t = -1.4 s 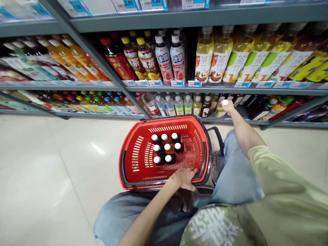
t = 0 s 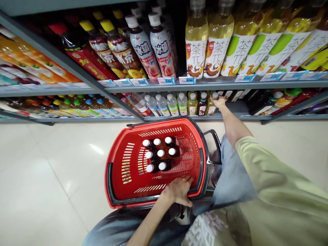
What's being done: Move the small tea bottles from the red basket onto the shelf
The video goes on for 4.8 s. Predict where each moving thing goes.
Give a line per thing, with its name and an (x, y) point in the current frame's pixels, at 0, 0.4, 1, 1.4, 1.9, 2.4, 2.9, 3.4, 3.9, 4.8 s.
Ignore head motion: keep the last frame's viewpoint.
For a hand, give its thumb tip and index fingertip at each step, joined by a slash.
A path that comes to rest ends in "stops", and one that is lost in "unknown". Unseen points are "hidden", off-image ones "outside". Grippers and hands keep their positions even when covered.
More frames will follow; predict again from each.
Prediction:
dark tea bottle with camel label: (152, 168) (152, 168) (152, 168) (153, 170) (158, 166) (149, 168) (136, 172) (155, 171) (164, 174) (165, 173)
left hand: (191, 208)/(196, 183) (191, 208)/(195, 183) (193, 214)/(194, 184) (152, 171)/(148, 161) (160, 166)/(157, 165) unknown

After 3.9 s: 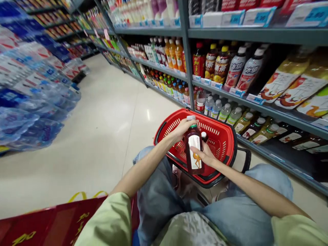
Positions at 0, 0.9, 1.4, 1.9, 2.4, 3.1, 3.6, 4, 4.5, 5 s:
dark tea bottle with camel label: (194, 148) (196, 147) (191, 140) (192, 134) (192, 134) (193, 138) (194, 145) (195, 145) (195, 144) (188, 151)
left hand: (200, 122)/(198, 126) (194, 116)/(191, 123) (181, 116)/(179, 118) (180, 115)/(180, 117) (179, 116)/(179, 117) (181, 116)/(179, 117) (188, 120)/(184, 122) (190, 121)/(186, 122) (199, 126)/(192, 126) (197, 135)/(194, 130)
right hand: (191, 148)/(192, 143) (201, 139)/(190, 144) (199, 141)/(188, 150) (207, 138)/(206, 143) (206, 137)/(205, 143) (199, 142)/(191, 148) (195, 148)/(188, 152) (195, 145)/(190, 150) (198, 144)/(193, 147) unknown

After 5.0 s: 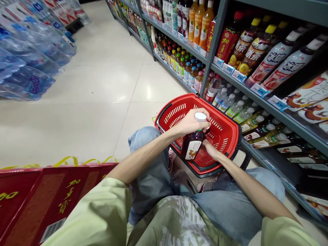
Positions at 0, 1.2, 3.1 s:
dark tea bottle with camel label: (194, 140) (210, 129) (276, 132)
left hand: (212, 126)/(209, 120) (213, 141)/(210, 119) (195, 158)/(202, 149)

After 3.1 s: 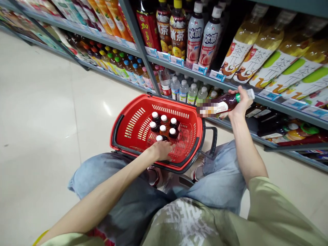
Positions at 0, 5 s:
right hand: (241, 86)/(237, 94) (193, 99)/(194, 101)

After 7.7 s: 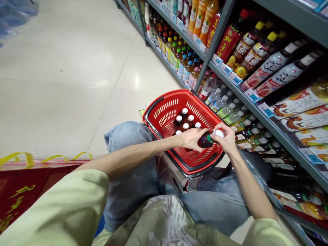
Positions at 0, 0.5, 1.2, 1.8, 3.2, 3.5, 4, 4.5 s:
dark tea bottle with black-patterned white label: (208, 139) (210, 123) (197, 122) (192, 119) (193, 131) (196, 133) (192, 133) (199, 123)
right hand: (211, 135)/(214, 132) (213, 141)/(206, 126) (193, 141)/(197, 130) (199, 143)/(205, 122) (210, 148)/(193, 142) (196, 149)/(186, 152) (203, 136)/(187, 142) (211, 134)/(196, 137)

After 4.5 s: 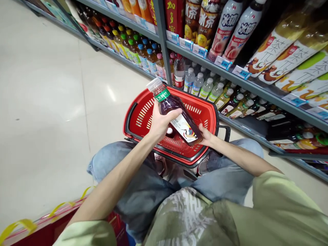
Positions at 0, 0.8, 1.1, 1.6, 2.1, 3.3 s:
dark tea bottle with black-patterned white label: (177, 116) (193, 118) (200, 121) (207, 118) (232, 106) (273, 143)
left hand: (182, 111)/(169, 100) (197, 131)/(191, 112) (199, 132)/(198, 112) (204, 130)/(204, 109) (192, 121)/(198, 103) (189, 147)/(190, 139)
right hand: (195, 121)/(184, 129) (194, 132)/(190, 105) (197, 122)/(195, 112) (204, 116)/(202, 110) (253, 93)/(248, 97) (273, 135)/(280, 135)

